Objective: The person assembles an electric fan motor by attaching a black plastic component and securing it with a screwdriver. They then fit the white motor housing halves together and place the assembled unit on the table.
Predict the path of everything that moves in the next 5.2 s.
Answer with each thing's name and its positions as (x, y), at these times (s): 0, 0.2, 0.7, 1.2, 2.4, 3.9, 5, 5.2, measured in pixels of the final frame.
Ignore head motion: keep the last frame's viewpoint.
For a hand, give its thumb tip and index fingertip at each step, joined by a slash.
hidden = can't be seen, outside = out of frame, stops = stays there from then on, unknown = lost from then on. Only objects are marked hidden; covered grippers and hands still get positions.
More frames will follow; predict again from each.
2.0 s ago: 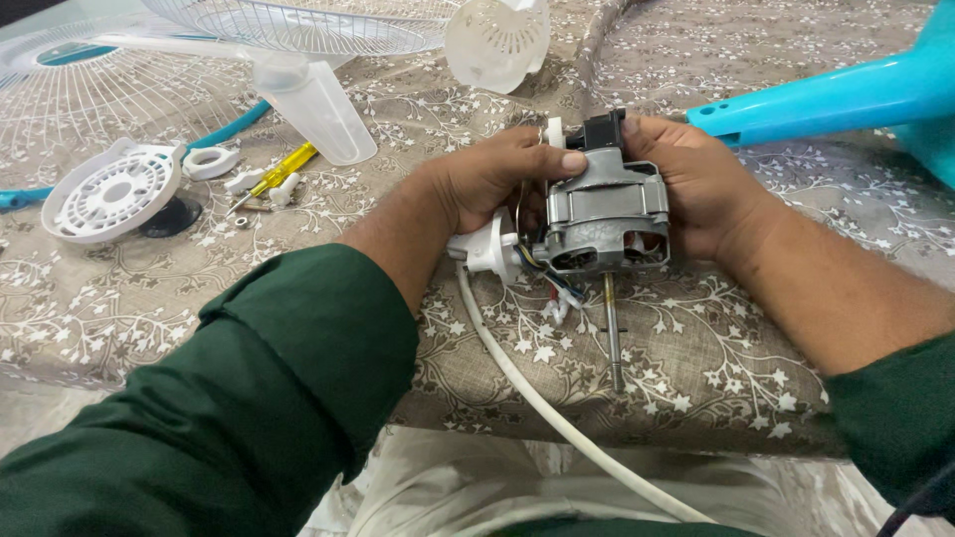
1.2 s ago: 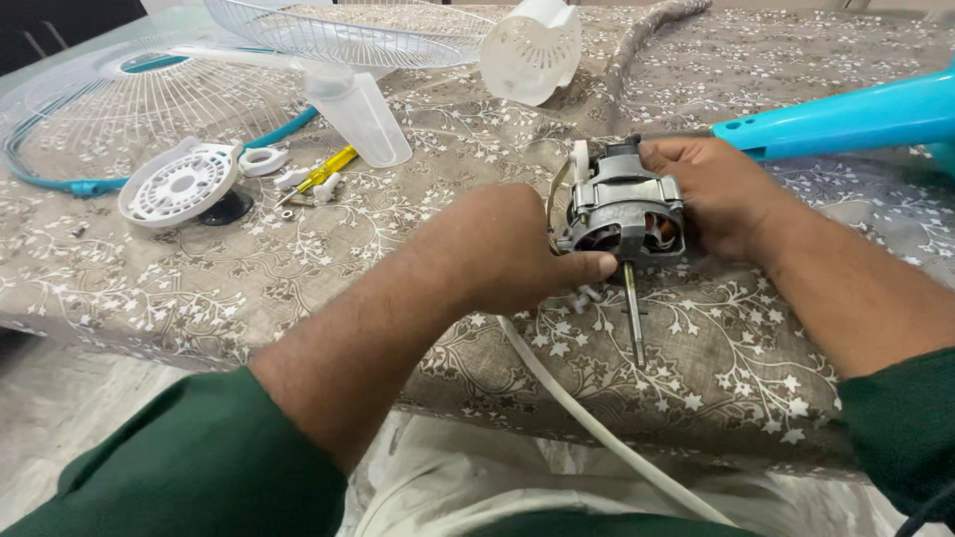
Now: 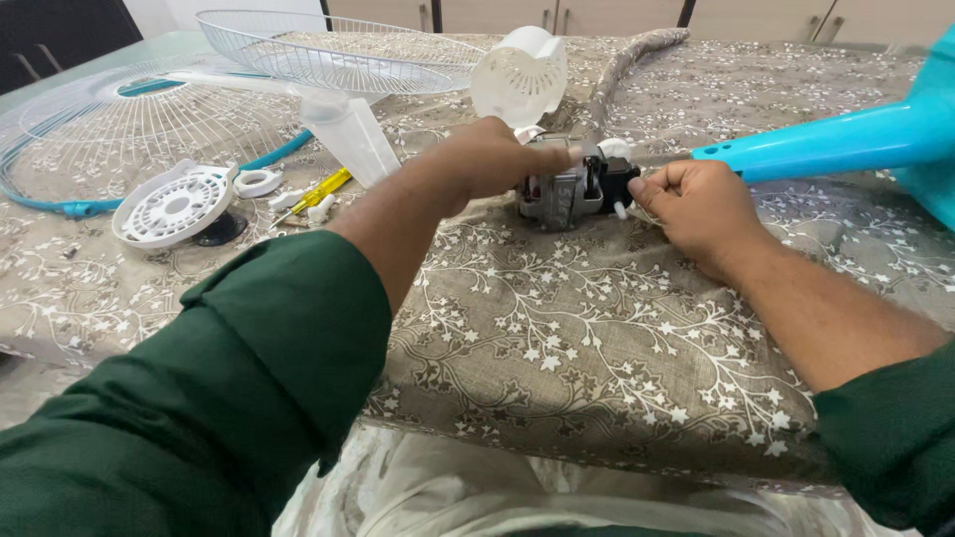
metal fan motor with black gearbox: (567, 186) (578, 177) (591, 172) (584, 165) (579, 173) (580, 172) (544, 184) (544, 184)
left hand: (574, 161)/(515, 166) (587, 161)/(546, 95) (615, 233)/(621, 156) (614, 230)/(620, 153) (600, 228)/(618, 161) (601, 230)/(618, 159) (329, 170)/(330, 160) (280, 214)/(275, 208)
right hand: (634, 190)/(643, 207) (629, 186)/(638, 201) (634, 183)/(635, 193) (672, 153)/(664, 160) (653, 171)/(652, 171) (638, 173)/(639, 168) (509, 229)/(521, 232) (488, 319)/(495, 299)

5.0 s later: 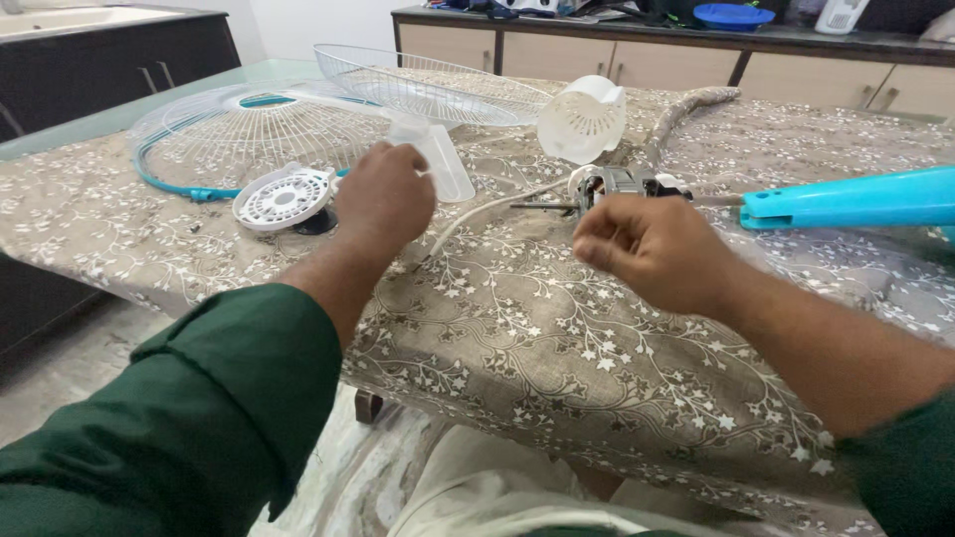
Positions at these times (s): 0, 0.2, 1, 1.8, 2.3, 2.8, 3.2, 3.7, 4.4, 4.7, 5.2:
metal fan motor with black gearbox: (619, 189) (619, 189) (619, 189) (663, 209) (675, 202) (671, 205) (645, 197) stops
yellow-handled screwdriver: (405, 198) (404, 199) (479, 164) (721, 234) (728, 239) (719, 237) (721, 241) (721, 236) (727, 240) (729, 234) (730, 217)
left hand: (420, 177)/(421, 170) (366, 213)/(361, 207) (430, 148)/(419, 130) (666, 250)/(660, 179) (684, 243)/(669, 182) (683, 242)/(676, 174) (659, 230)/(626, 145) (653, 233)/(605, 160) (651, 236)/(608, 161) (650, 236)/(609, 165) (651, 247)/(594, 160)
right hand: (582, 240)/(589, 245) (554, 319)/(559, 304) (654, 256)/(665, 241) (722, 249)/(725, 245) (729, 254)/(725, 252) (722, 242)/(723, 251) (728, 243)/(719, 261) (732, 233)/(718, 260) (727, 224)/(721, 245) (740, 221)/(727, 249) (727, 230)/(736, 225)

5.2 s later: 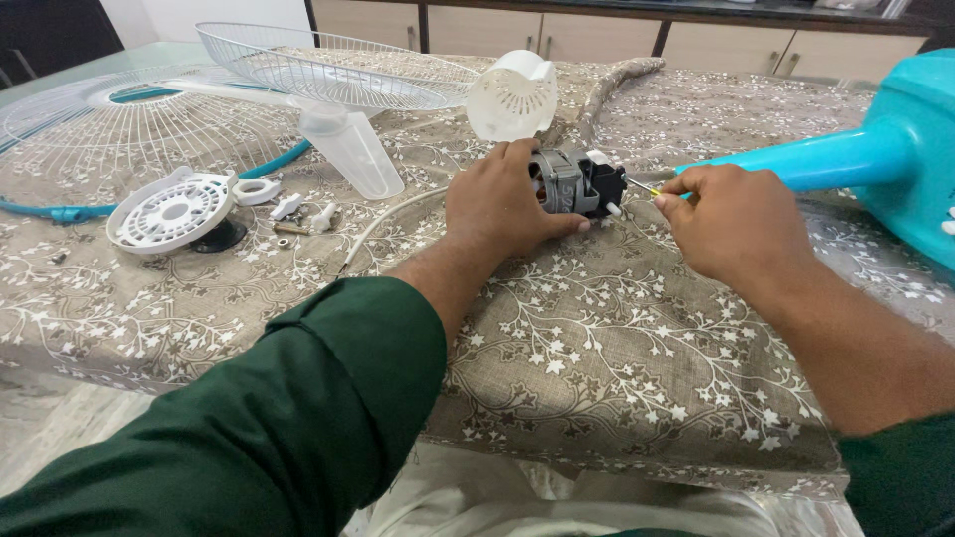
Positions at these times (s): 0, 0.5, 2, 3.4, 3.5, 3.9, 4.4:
right hand: (660, 207)/(668, 201) (679, 202)/(679, 209) (665, 203)/(688, 197) (666, 195)/(684, 222) (669, 192)/(684, 238) (655, 206)/(679, 205) (659, 190)/(656, 211)

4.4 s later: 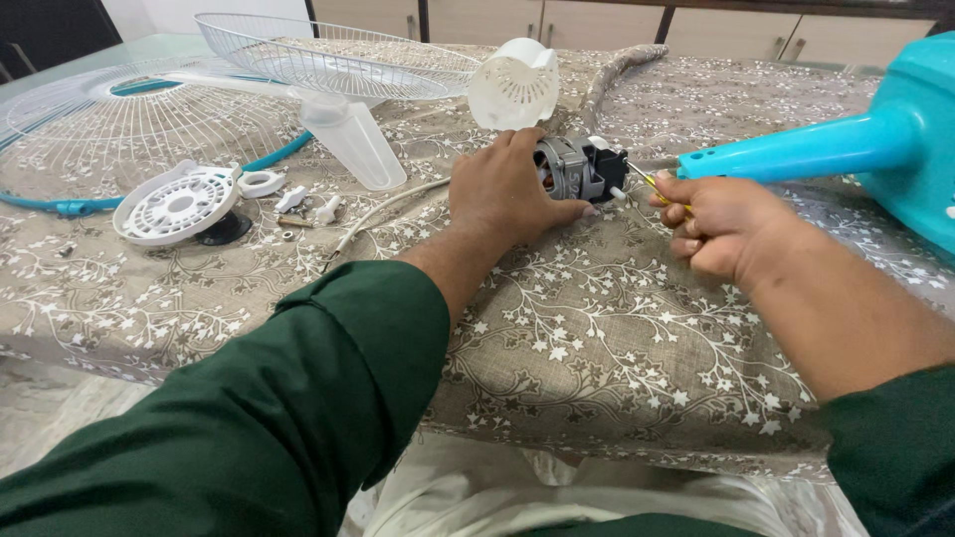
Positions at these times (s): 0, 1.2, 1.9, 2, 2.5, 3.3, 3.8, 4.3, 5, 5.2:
metal fan motor with black gearbox: (570, 169) (566, 164) (549, 174) stops
yellow-handled screwdriver: (662, 192) (653, 182) (517, 215) (489, 224) (458, 240) (467, 238) (469, 239) (461, 248) stops
round white perforated motor cover: (176, 204) (176, 204) (176, 204) (176, 204) (176, 204) (176, 204) (161, 199) (149, 171) (150, 194) (124, 204)
left hand: (588, 216)/(527, 135) (583, 216)/(527, 135) (473, 203)/(463, 128) (405, 190)/(401, 137) (240, 228)/(245, 218) (264, 212)/(277, 202) (271, 182)/(264, 184) (134, 190)/(139, 195) (139, 245)/(142, 214) (112, 242)/(121, 202)
right hand: (662, 177)/(659, 199) (662, 168)/(640, 192) (519, 242)/(499, 234) (497, 253)/(471, 221) (450, 261)/(439, 232) (454, 260)/(442, 233) (456, 259)/(444, 233) (439, 272)/(430, 219) (395, 290)/(399, 239) (396, 293)/(400, 240)

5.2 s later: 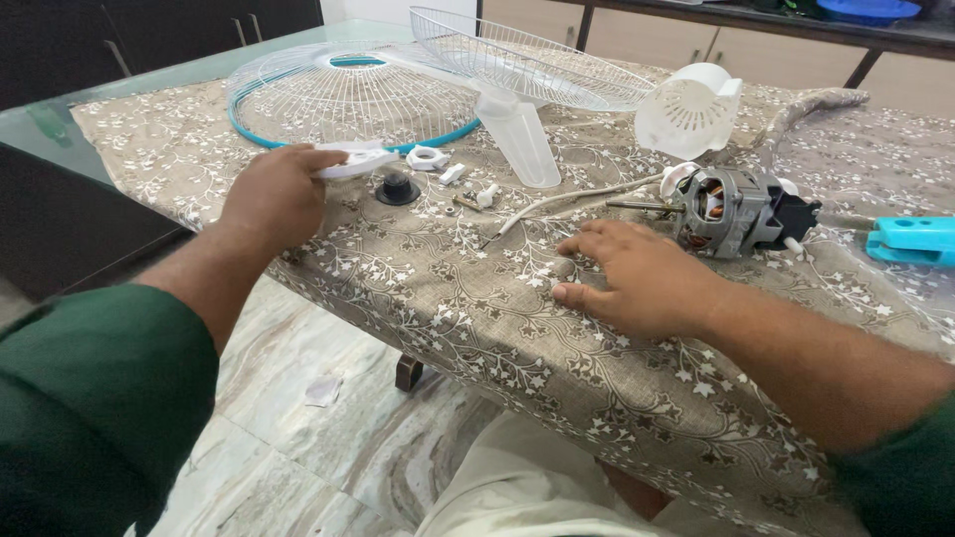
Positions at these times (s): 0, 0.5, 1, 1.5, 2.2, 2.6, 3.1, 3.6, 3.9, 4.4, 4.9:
round white perforated motor cover: (349, 160) (471, 203) stops
turquoise fan stand with black underside: (916, 242) (916, 242) (916, 242) (916, 242) (916, 242) (916, 242) outside outside outside outside outside
left hand: (333, 189)/(346, 158) (389, 186)/(411, 155) (409, 162)/(399, 175) (429, 142)/(420, 163) (401, 143)/(394, 147) (561, 126)/(552, 132) (630, 206)/(616, 205) (637, 190)/(622, 188) (640, 195)/(627, 193) (647, 187)/(634, 183) (767, 250)/(760, 264)
right hand: (558, 292)/(565, 243) (551, 283)/(563, 241) (556, 275)/(574, 231) (561, 276)/(576, 240) (598, 279)/(601, 236) (781, 295)/(801, 269) outside outside outside outside (780, 273)/(771, 268)

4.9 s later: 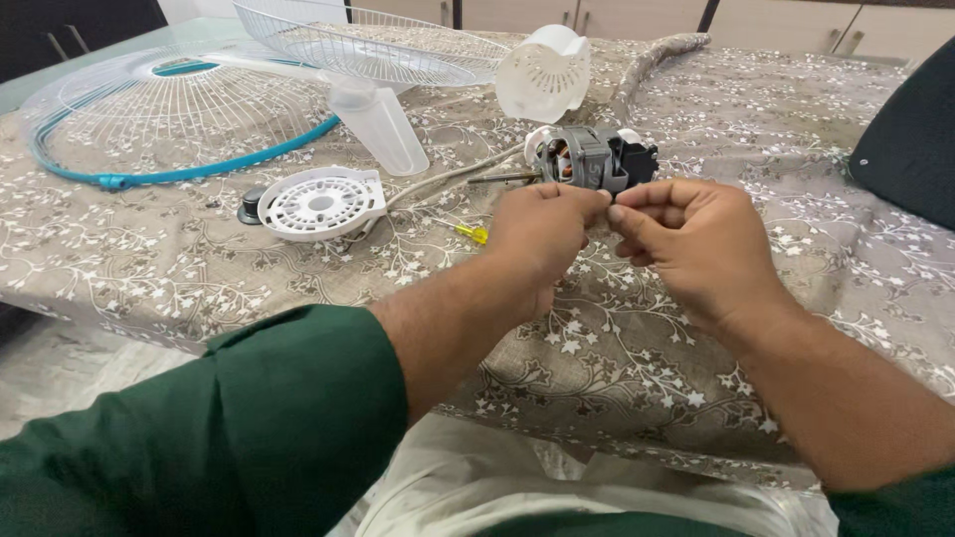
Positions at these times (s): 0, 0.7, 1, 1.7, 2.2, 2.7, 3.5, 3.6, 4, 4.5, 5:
metal fan motor with black gearbox: (588, 161) (595, 167) (589, 161) (587, 149) (591, 148) (589, 138) (567, 120) (570, 123) (584, 144) stops
yellow-handled screwdriver: (476, 234) (476, 234) (476, 234) (476, 234) (476, 234) (476, 234) (632, 208) (685, 202) (670, 211) (669, 223) (657, 224)
left hand: (604, 196)/(602, 210) (596, 225)/(527, 160) (597, 216)/(528, 171) (600, 191)/(533, 190) (600, 189)/(533, 186) (594, 164)/(534, 182) (568, 144)/(510, 160) (576, 149)/(515, 163) (591, 177)/(521, 175) stops
right hand: (612, 216)/(607, 213) (651, 196)/(652, 201) (636, 202)/(638, 199) (640, 181)/(642, 177) (641, 173)/(650, 188) (627, 183)/(632, 201) (675, 208)/(650, 201) (722, 192)/(686, 192) (700, 209)/(691, 223) (678, 227)/(663, 234) (658, 235)/(662, 237)

